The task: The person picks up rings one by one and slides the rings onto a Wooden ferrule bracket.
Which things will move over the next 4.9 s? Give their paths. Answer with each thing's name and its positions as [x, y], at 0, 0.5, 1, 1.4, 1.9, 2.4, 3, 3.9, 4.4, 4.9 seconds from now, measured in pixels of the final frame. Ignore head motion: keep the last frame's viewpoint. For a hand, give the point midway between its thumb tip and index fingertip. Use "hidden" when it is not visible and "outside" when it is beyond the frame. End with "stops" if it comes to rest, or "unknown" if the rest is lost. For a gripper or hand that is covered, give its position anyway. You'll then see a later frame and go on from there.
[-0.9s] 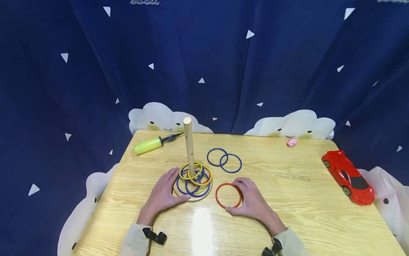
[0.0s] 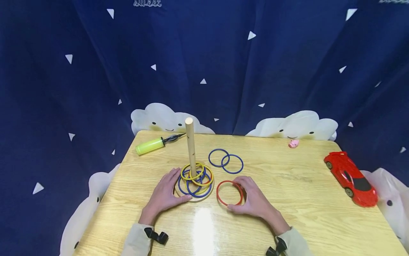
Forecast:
red plastic ring: [229, 193] [227, 160] [206, 128] [194, 128] [192, 159] [191, 180] [192, 183] stops
right hand: [231, 194] [230, 162] [210, 129] [198, 131] [196, 159] [193, 178] [196, 182] [227, 163] [224, 157] [222, 158]

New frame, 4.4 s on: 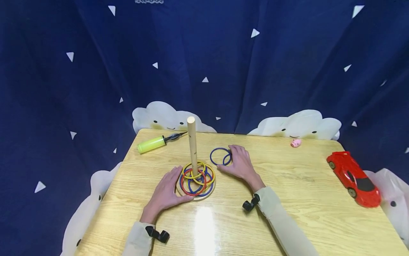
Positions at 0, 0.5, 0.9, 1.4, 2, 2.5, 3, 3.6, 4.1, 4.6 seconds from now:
blue plastic ring: [220, 156] [220, 156] [221, 156] [222, 155] [224, 153] [224, 139] [218, 122] [196, 136] [199, 164] [198, 172]
right hand: [225, 156] [224, 157] [224, 157] [226, 156] [227, 154] [228, 141] [222, 125] [201, 137] [202, 164] [202, 171]

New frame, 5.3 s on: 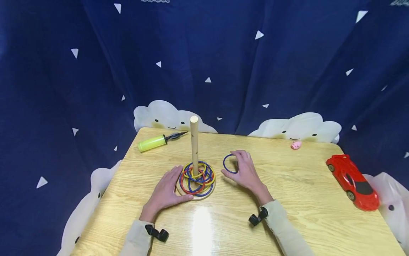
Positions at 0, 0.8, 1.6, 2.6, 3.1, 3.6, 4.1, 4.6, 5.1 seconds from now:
blue plastic ring: [234, 164] [233, 164] [234, 165] [233, 167] [233, 169] [232, 164] [230, 143] [219, 127] [199, 134]
right hand: [228, 162] [236, 165] [237, 167] [236, 169] [236, 170] [236, 166] [235, 145] [224, 128] [206, 136]

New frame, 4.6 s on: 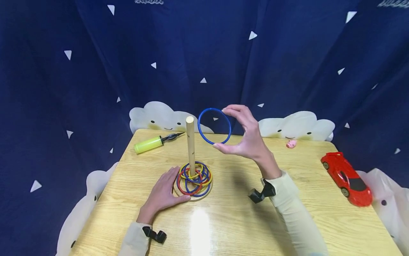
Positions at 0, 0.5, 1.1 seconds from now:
blue plastic ring: [214, 127] [195, 134] [195, 167]
right hand: [220, 128] [201, 136] [199, 167]

